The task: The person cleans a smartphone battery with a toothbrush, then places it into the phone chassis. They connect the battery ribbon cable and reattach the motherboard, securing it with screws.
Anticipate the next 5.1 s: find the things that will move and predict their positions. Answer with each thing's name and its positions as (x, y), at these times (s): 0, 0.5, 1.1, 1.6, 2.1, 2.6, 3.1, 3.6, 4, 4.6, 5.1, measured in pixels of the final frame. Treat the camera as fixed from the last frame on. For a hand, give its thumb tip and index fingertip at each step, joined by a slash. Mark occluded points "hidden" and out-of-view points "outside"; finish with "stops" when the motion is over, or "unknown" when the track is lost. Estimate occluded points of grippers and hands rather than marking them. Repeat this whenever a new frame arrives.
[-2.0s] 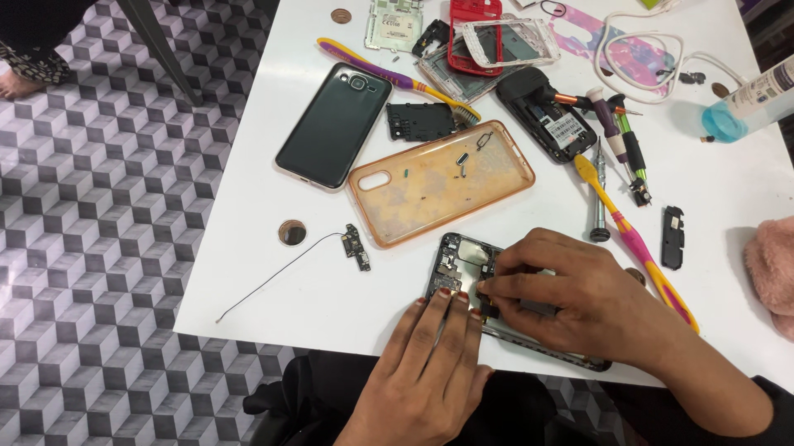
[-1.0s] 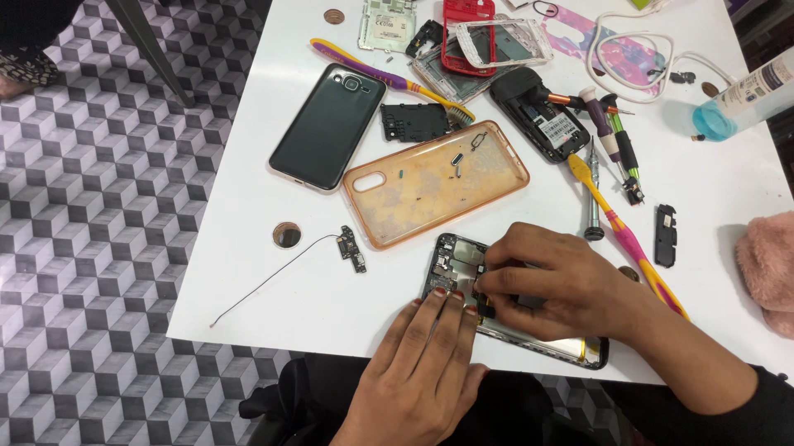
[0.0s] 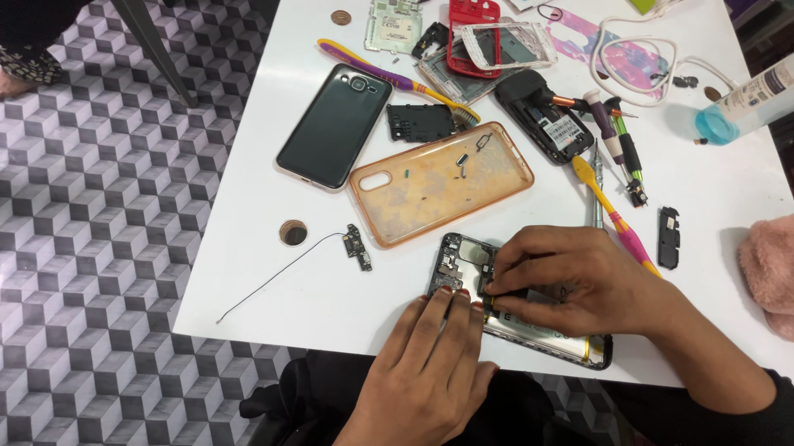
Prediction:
left hand: (489, 368)/(470, 312) (491, 349)/(471, 304) (486, 345)/(477, 302) (475, 339)/(471, 294) (485, 345)/(469, 297) (488, 361)/(471, 308) (488, 370)/(462, 313) (480, 361)/(463, 312) (473, 353)/(464, 312) (471, 351)/(465, 305) (469, 353)/(466, 304)
right hand: (510, 308)/(494, 288) (510, 303)/(492, 287) (505, 301)/(497, 285) (497, 304)/(491, 286) (497, 302)/(492, 283) (496, 314)/(486, 295) (500, 323)/(490, 304) (500, 304)/(492, 290) (503, 316)/(488, 303) (491, 324)/(486, 301) (499, 320)/(494, 299)

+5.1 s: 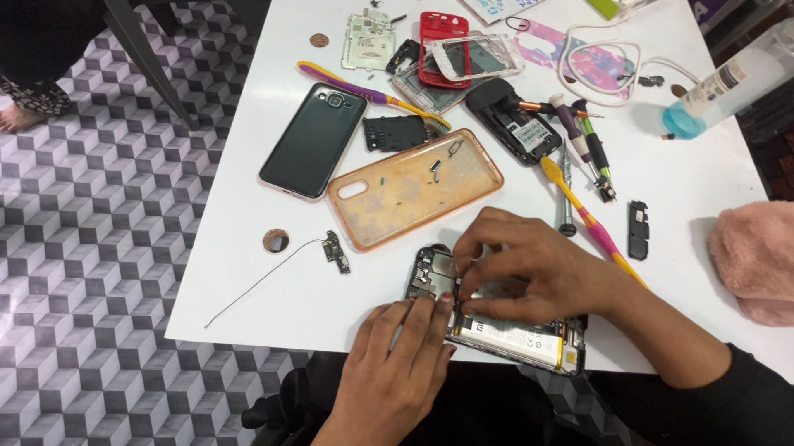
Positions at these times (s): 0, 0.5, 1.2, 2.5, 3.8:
left hand: (447, 348)/(441, 300) (446, 346)/(439, 303) (440, 342)/(449, 308) (433, 348)/(445, 308) (426, 352)/(418, 310)
right hand: (473, 314)/(466, 294) (466, 307)/(476, 284) (468, 297)/(461, 291) (467, 319)/(464, 299) (566, 207)/(576, 191)

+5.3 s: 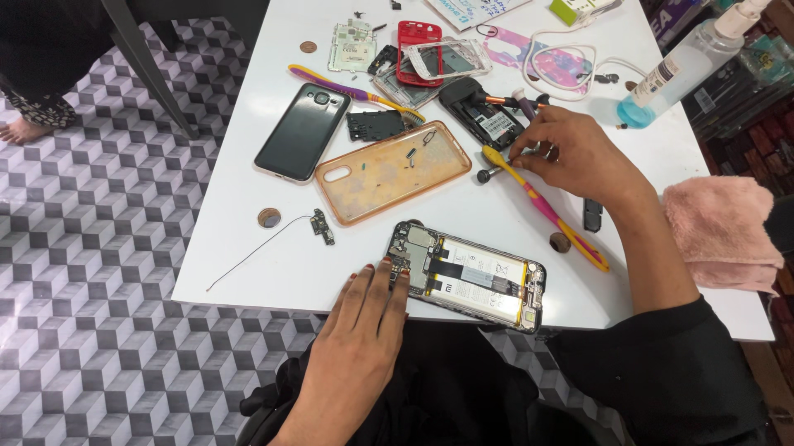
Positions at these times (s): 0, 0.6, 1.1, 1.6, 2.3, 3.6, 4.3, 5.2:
silver screwdriver with black cap: (511, 161) (526, 137) (530, 136) (525, 134) (545, 109) (467, 208) (470, 206) (544, 131)
yellow and pink toothbrush: (545, 207) (539, 180) (528, 176) (513, 171) stops
right hand: (522, 164)/(511, 151) (535, 147)/(521, 128) (533, 147)/(518, 130) (533, 148)/(513, 121) (537, 97)/(525, 131) (454, 220)/(451, 230) (451, 221)/(454, 225) (524, 129)/(537, 146)

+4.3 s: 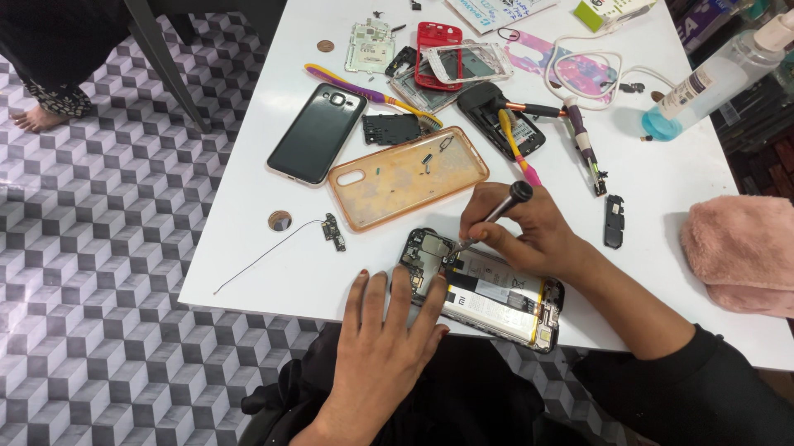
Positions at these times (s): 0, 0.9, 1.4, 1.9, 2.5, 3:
silver screwdriver with black cap: (490, 218) (568, 140) (549, 142) (552, 140) (577, 126) (579, 112)
left hand: (442, 327)/(437, 277) (424, 322)/(404, 256) (423, 324)/(404, 263) (417, 313)/(408, 270) (249, 414)/(225, 397) (264, 405)/(249, 402)
right hand: (469, 231)/(471, 235) (547, 137)/(560, 155) (526, 153)/(560, 155) (531, 149)/(564, 160) (556, 116)/(556, 143) (563, 100)/(569, 135)

